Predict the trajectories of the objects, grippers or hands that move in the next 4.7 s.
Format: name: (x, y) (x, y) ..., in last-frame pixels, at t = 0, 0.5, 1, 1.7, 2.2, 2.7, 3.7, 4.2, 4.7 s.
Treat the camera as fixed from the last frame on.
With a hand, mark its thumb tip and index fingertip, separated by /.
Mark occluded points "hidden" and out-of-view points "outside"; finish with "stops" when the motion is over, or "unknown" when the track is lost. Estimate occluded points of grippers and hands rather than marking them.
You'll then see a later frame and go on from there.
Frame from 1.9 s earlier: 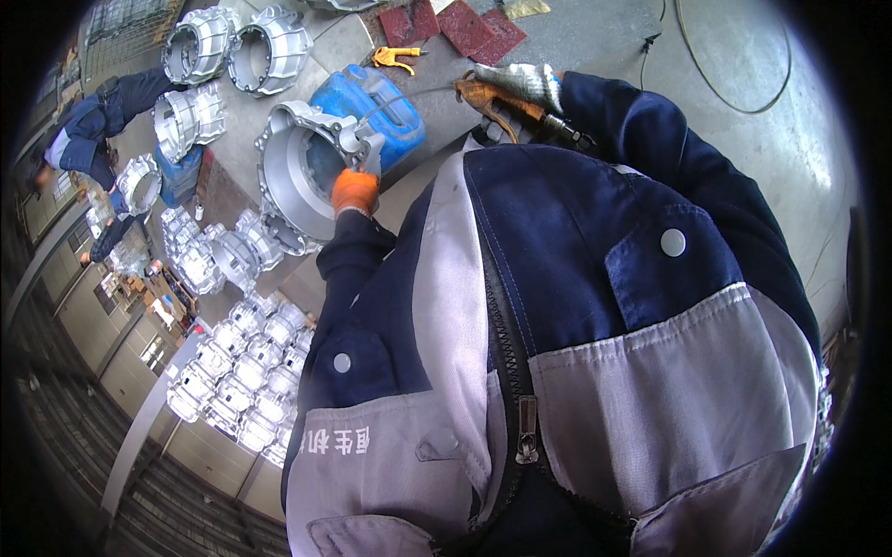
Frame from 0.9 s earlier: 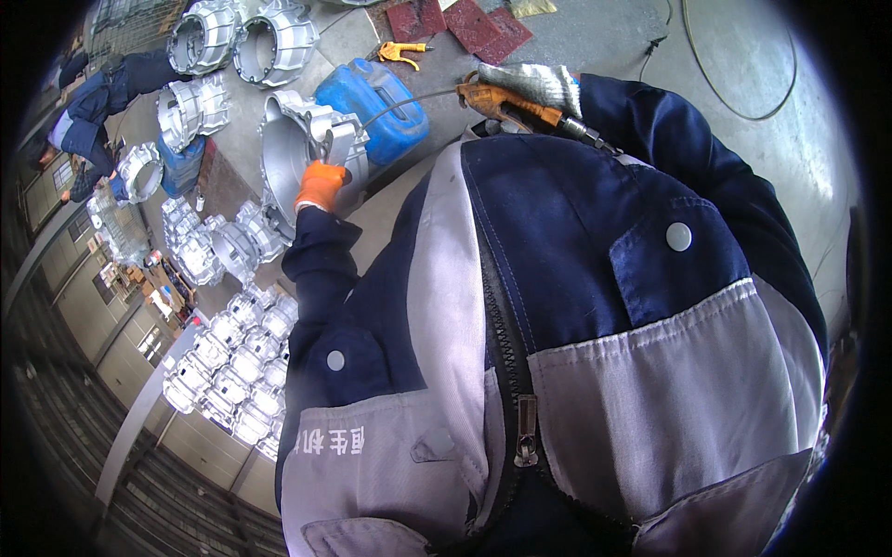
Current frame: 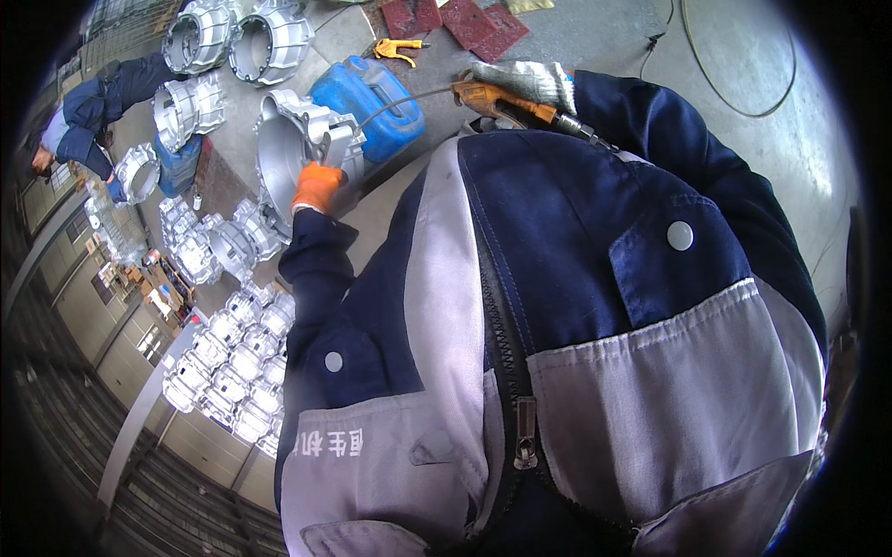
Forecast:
silver cast metal housing: (307, 153) (308, 158) (310, 163) (312, 168) (314, 161) (305, 150) (327, 131) (278, 169) (281, 173)
orange air blow gun with long nozzle: (491, 99) (487, 95) (480, 85) (444, 78) (486, 76) (528, 59) (382, 76) (356, 71) (288, 110)
left hand: (330, 186)/(334, 184) (343, 195)/(336, 189) (352, 203)/(344, 192) (359, 200)/(351, 192) (363, 176)/(357, 171) (351, 108)/(353, 102) (293, 173)/(287, 177) (252, 203)/(249, 210) (257, 175)/(249, 182)
right hand: (487, 97)/(466, 87) (473, 70)/(462, 88) (463, 58)/(450, 78) (418, 52)/(416, 72) (472, 61)/(463, 77) (502, 23)/(508, 62) (371, 49)/(357, 61) (346, 45)/(345, 68) (246, 118)/(324, 105)

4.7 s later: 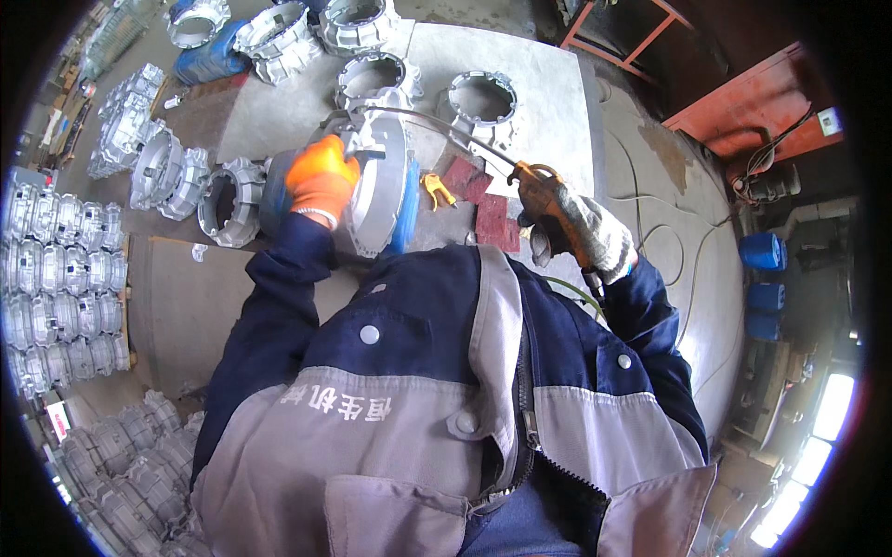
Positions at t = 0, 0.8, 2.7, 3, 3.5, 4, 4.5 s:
silver cast metal housing: (362, 181) (349, 167) (346, 166) (344, 164) (343, 162) (344, 167) (351, 170)
orange air blow gun with long nozzle: (545, 196) (540, 208) (474, 345) (462, 342) (468, 343) (468, 338) (469, 326)
left hand: (350, 160)/(333, 154) (306, 139)/(290, 143) (323, 108)/(297, 110) (324, 106)/(299, 105) (317, 107)/(296, 102) (319, 110)/(299, 104) (327, 119)/(301, 114)
right hand: (567, 187)/(530, 207) (564, 198)/(523, 199) (489, 352)/(461, 357) (459, 365)/(447, 353) (472, 357)/(459, 360) (479, 342)/(458, 362) (475, 327)/(461, 349)

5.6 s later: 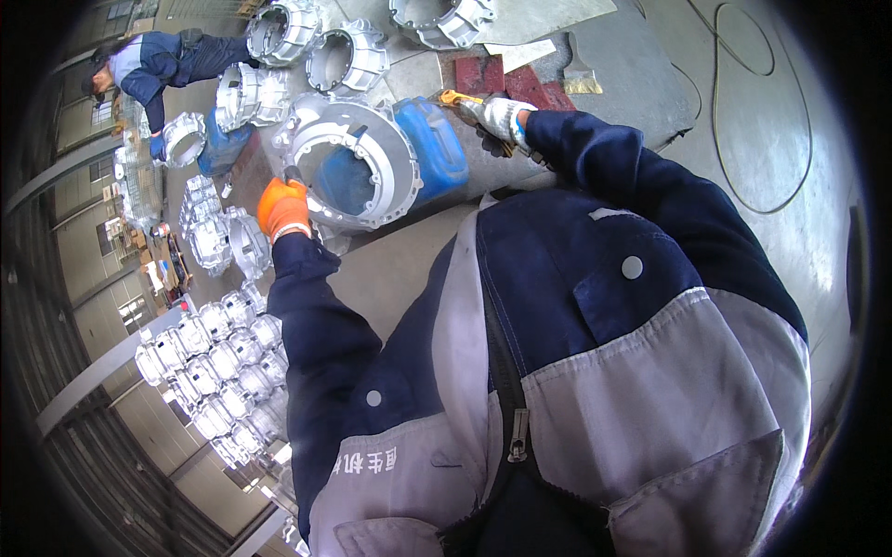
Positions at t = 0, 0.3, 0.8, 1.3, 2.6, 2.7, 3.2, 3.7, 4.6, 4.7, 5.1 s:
orange air blow gun with long nozzle: (484, 117) (464, 108) (439, 93) (470, 109) (458, 105) (467, 103) (487, 113) (501, 135) (496, 124) (471, 106) (488, 119)
left hand: (292, 179)/(282, 188) (287, 174)/(283, 185) (277, 160)/(278, 175) (286, 160)/(270, 163) (291, 157)/(284, 161) (290, 157)/(283, 160) (288, 157)/(284, 161) (289, 158)/(283, 164) (292, 156)/(285, 162) (294, 156)/(285, 161) (302, 155)/(293, 140)
right hand: (461, 105)/(478, 131) (452, 86)/(463, 122) (424, 78)/(442, 110) (454, 90)/(467, 124) (448, 86)/(460, 118) (453, 88)/(468, 119) (466, 95)/(483, 124) (489, 124)/(510, 141) (499, 102)/(493, 135) (469, 84)/(465, 127) (464, 97)/(472, 128)

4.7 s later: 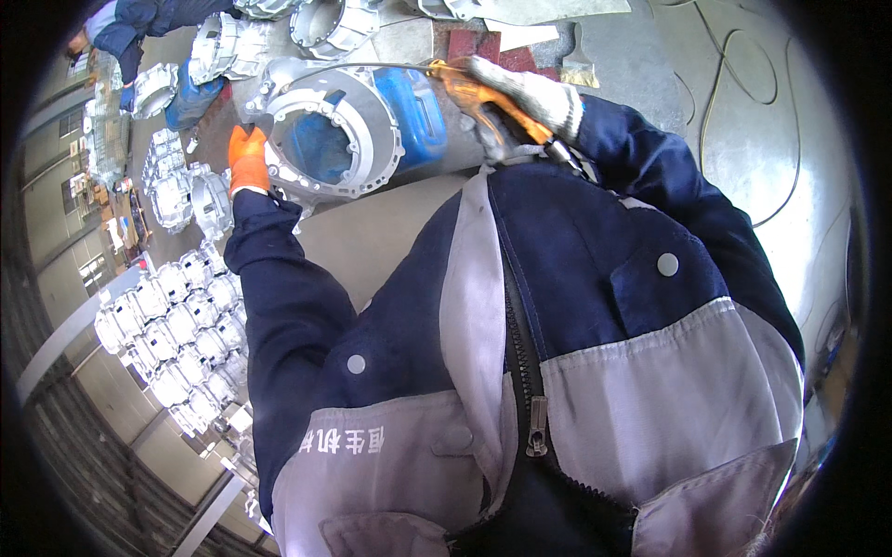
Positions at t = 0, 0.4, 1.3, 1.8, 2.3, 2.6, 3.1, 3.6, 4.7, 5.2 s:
orange air blow gun with long nozzle: (474, 93) (485, 106) (499, 107) (493, 103) (497, 103) (496, 102) stops
left hand: (267, 119)/(257, 123) (276, 120)/(267, 102) stops
right hand: (477, 70)/(462, 114) (465, 80)/(466, 111) (496, 81)/(479, 96) (496, 73)/(477, 96) (501, 72)/(481, 96) (499, 71)/(479, 98) (496, 70)/(476, 96) stops

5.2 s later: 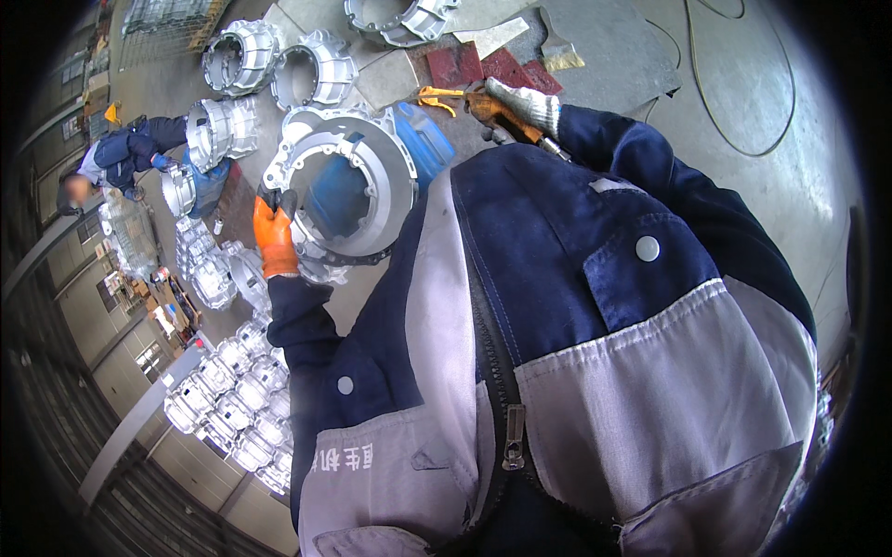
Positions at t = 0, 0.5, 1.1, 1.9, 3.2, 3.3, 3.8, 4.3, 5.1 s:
orange air blow gun with long nozzle: (496, 111) (505, 100) (515, 124) (515, 119) (511, 116) (502, 102) (459, 117) (547, 134) (550, 143)
left hand: (289, 195)/(278, 177) (288, 195)/(282, 192) (285, 192)/(280, 188) (286, 194)/(279, 188) (279, 198)/(275, 192) (271, 199)/(271, 196) (278, 202)/(271, 203) (281, 194)/(278, 191) (278, 195)/(278, 192)
right hand: (485, 81)/(481, 112) (491, 72)/(486, 104) (499, 94)/(489, 117) (496, 91)/(490, 119) (491, 86)/(488, 117) (480, 72)/(478, 102) (462, 87)/(462, 133) (535, 112)/(527, 135) (544, 125)/(527, 142)

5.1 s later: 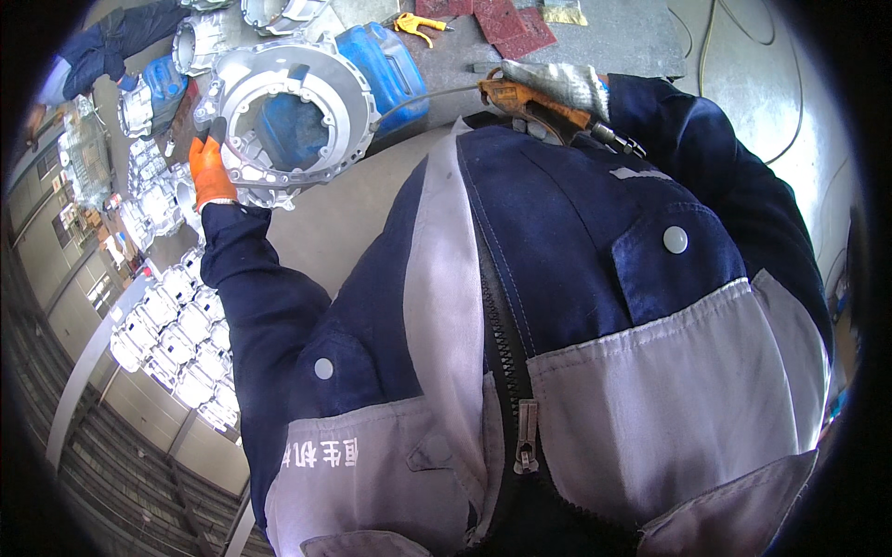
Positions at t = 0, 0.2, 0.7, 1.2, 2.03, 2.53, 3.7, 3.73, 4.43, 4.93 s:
orange air blow gun with long nozzle: (521, 100) (521, 100) (524, 100) (518, 104) (424, 68) (379, 34) (513, 107) (513, 107) (512, 107) (505, 112)
left hand: (218, 124)/(220, 121) (217, 125)/(219, 122) (218, 124)/(219, 128) (216, 127)/(217, 126) (214, 129)/(219, 124) (201, 138)/(214, 133) (211, 134)/(216, 129) (211, 134)/(216, 129) (217, 130)/(216, 125) (217, 128)/(218, 124)
right hand: (518, 80)/(495, 94) (518, 80)/(496, 94) (517, 82)/(499, 91) (514, 92)/(491, 90) (411, 68)/(428, 73) (375, 31)/(359, 44) (512, 86)/(493, 92) (511, 86)/(493, 94) stops

